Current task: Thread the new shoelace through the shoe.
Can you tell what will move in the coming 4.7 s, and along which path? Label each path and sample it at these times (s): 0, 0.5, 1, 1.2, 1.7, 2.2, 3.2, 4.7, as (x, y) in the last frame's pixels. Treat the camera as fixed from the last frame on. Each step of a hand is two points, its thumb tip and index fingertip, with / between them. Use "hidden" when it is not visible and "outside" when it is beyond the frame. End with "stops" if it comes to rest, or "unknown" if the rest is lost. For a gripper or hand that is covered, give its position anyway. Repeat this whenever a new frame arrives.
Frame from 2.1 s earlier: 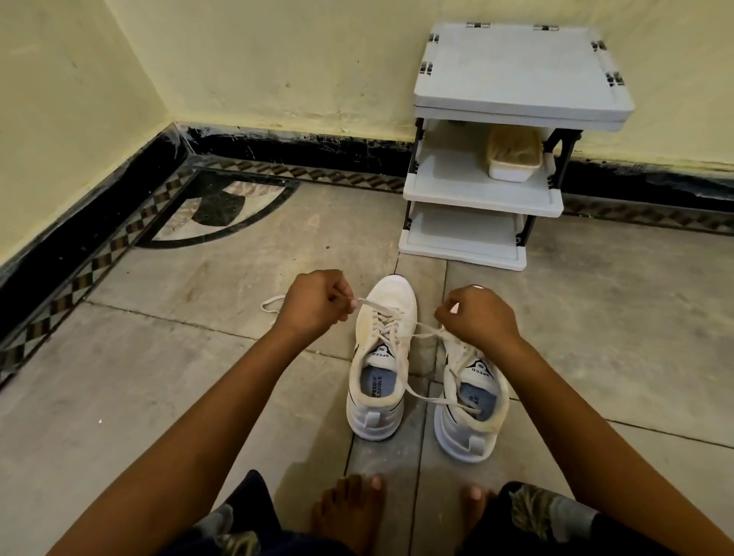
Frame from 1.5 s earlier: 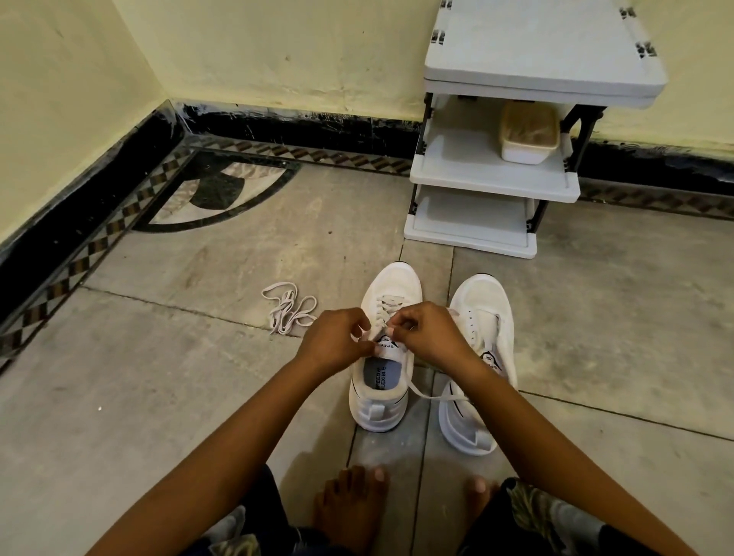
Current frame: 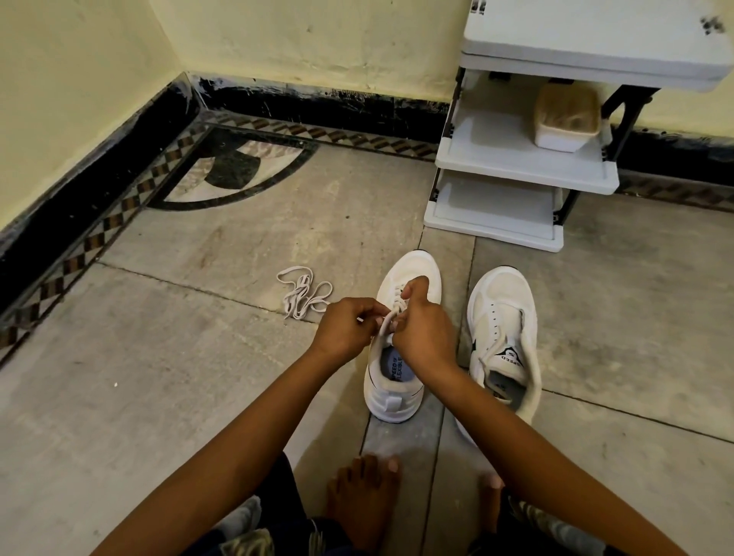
white shoelace of the sneaker: (391, 313) (402, 317) (399, 314) (401, 315) (394, 312) (409, 315) (415, 322) (425, 327)
left hand: (374, 319)/(392, 316) (372, 304)/(378, 305) (358, 268)/(357, 282) (381, 301)/(380, 324) (342, 262)/(351, 267) (382, 307)/(383, 310) (406, 337)/(404, 333) (407, 362)/(385, 358)
right hand: (397, 314)/(406, 286) (400, 348)/(413, 295) (400, 349)/(417, 296) (399, 342)/(418, 297) (402, 346)/(417, 300) (454, 313)/(449, 300) (412, 341)/(425, 333) (476, 291)/(480, 288)

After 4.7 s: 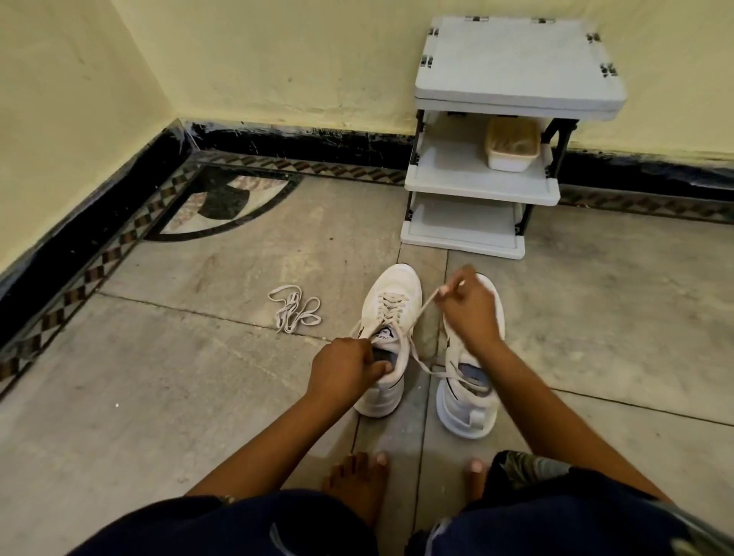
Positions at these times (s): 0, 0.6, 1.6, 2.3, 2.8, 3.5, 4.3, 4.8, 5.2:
white shoelace of the sneaker: (401, 326) (394, 328) (391, 325) (389, 301) (391, 303) (387, 315) (378, 318) stops
left hand: (388, 359)/(369, 358) (372, 328)/(365, 324) (369, 330)/(363, 324) (386, 275)/(416, 282) (369, 283)/(378, 289) (381, 305)/(372, 300) (360, 333)/(364, 332) (358, 331)/(371, 328) (361, 326)/(364, 330)
right hand: (443, 292)/(445, 288) (405, 336)/(411, 341) (420, 322)/(413, 321) (405, 222)/(390, 218) (434, 247)/(426, 245) (384, 304)/(380, 294) (371, 324)/(378, 326) (376, 325)/(376, 331) (370, 332)/(386, 308)

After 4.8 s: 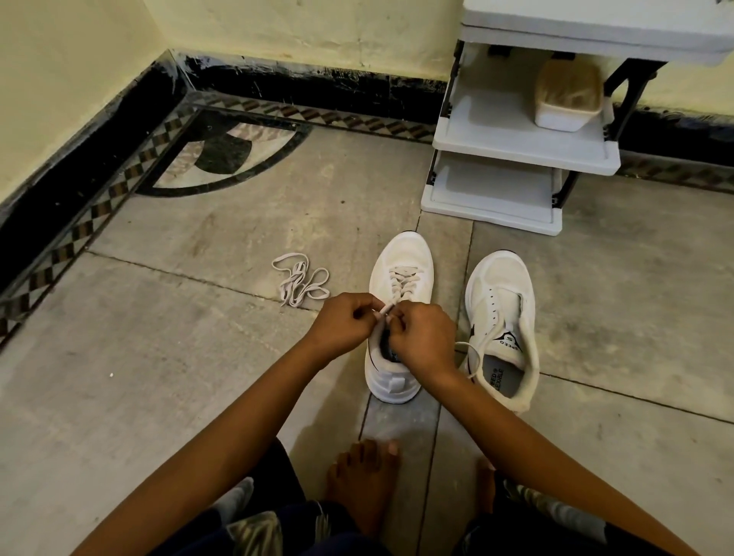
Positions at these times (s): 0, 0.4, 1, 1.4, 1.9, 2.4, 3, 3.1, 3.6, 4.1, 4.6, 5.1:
white shoelace of the sneaker: (395, 298) (397, 300) (400, 298) (396, 300) (401, 302) (408, 306) (421, 266) (426, 270) (422, 271) (417, 279) (399, 285) (411, 282)
left hand: (372, 313)/(386, 310) (376, 307)/(378, 311) (331, 211)/(347, 223) (342, 244)/(341, 264) (330, 274)/(346, 245) (357, 242)/(368, 245) (403, 81)/(420, 74) (423, 89)/(436, 83) (444, 83)/(438, 87) (403, 86)/(413, 88) (389, 213)/(396, 206) (409, 252)/(432, 243)
right hand: (392, 307)/(392, 313) (386, 316)/(405, 289) (402, 339)/(421, 278) (406, 334)/(423, 278) (437, 334)/(417, 323) (447, 293)/(444, 298) (456, 105)/(453, 89) (456, 103)/(452, 87) (445, 98)/(441, 82) (447, 108)/(440, 101) (411, 226)/(401, 219) (413, 256)/(425, 255)

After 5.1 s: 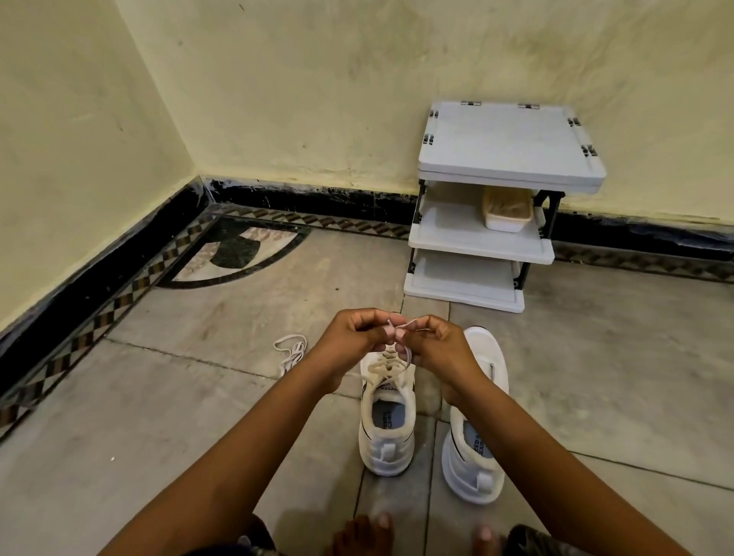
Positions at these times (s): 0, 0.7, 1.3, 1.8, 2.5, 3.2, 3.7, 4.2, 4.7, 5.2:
white shoelace of the sneaker: (392, 353) (385, 356) (396, 356) (397, 360) (399, 346) (387, 374) stops
left hand: (390, 328)/(407, 321) (369, 309)/(376, 312) (392, 330)/(402, 335) (393, 348)/(407, 353) (387, 325)/(389, 323) (320, 370)/(322, 358) (371, 382)/(371, 371) (363, 357)/(368, 360) (347, 363)/(353, 366) (354, 386)/(352, 374)
right hand: (393, 331)/(402, 330) (385, 338)/(387, 341) (413, 332)/(414, 333) (406, 330)/(411, 332) (422, 325)/(427, 327) (436, 377)/(436, 372) (402, 382)/(405, 378) (397, 390)/(405, 391) (414, 386)/(418, 374) (410, 387)/(418, 372)

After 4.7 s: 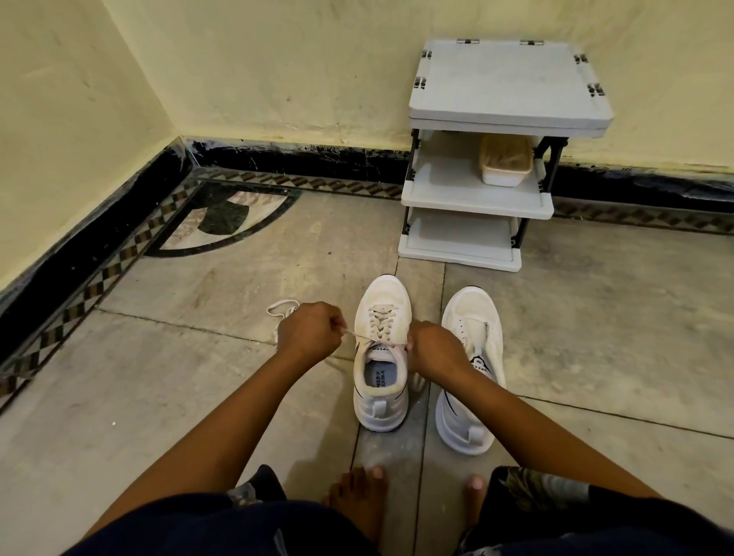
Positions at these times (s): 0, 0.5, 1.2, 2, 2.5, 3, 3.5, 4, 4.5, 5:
white shoelace of the sneaker: (381, 338) (382, 340) (382, 342) (384, 327) stops
left hand: (339, 325)/(345, 328) (347, 348)/(345, 336) (352, 344)/(354, 348) (374, 310)/(381, 313) (376, 328)/(386, 314) (384, 328)/(389, 323) (379, 319)/(370, 316) (391, 336)/(386, 345) (393, 334)/(388, 323) (374, 317)/(374, 324)
right hand: (407, 346)/(411, 334) (403, 347)/(411, 332) (405, 347)/(408, 340) (391, 307)/(376, 315) (385, 326)/(385, 319) (386, 322)/(390, 323) (383, 329)/(392, 327) (385, 322)/(393, 322) stops

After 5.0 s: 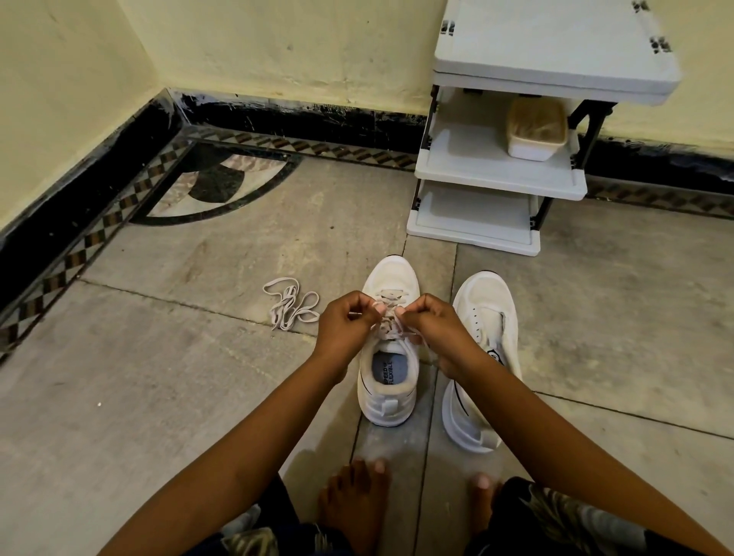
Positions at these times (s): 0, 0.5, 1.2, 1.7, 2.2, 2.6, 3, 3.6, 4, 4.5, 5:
white laced sneaker: (389, 342) (389, 342) (389, 342) (389, 342) (389, 342) (380, 335) (363, 315) (361, 321) stops
white shoelace of the sneaker: (391, 318) (388, 327) (386, 330) (385, 329) (385, 332) (380, 327) (359, 302) (356, 305) (356, 305) (356, 305) hidden
loose white shoelace: (290, 304) (290, 304) (290, 304) (290, 304) (290, 304) (290, 304) (290, 304) (294, 304) (386, 216) (634, 197) (599, 235)
left hand: (382, 304)/(382, 312) (338, 326)/(341, 328) (326, 329)/(328, 326) (324, 326)/(325, 325) (336, 324)/(334, 324) (364, 347)/(359, 319) (330, 305)/(328, 299) (277, 312)/(278, 313) (387, 211)/(388, 211) (640, 174)/(638, 170) (551, 187)/(585, 194)
right hand: (397, 310)/(403, 313) (419, 326)/(430, 330) (426, 332)/(435, 333) (426, 333)/(435, 333) (421, 334)/(426, 336) (386, 347)/(404, 318) (364, 307)/(384, 288) (346, 264)/(343, 251) (443, 236)/(440, 223) (662, 189)/(652, 182) (694, 222)/(683, 233)

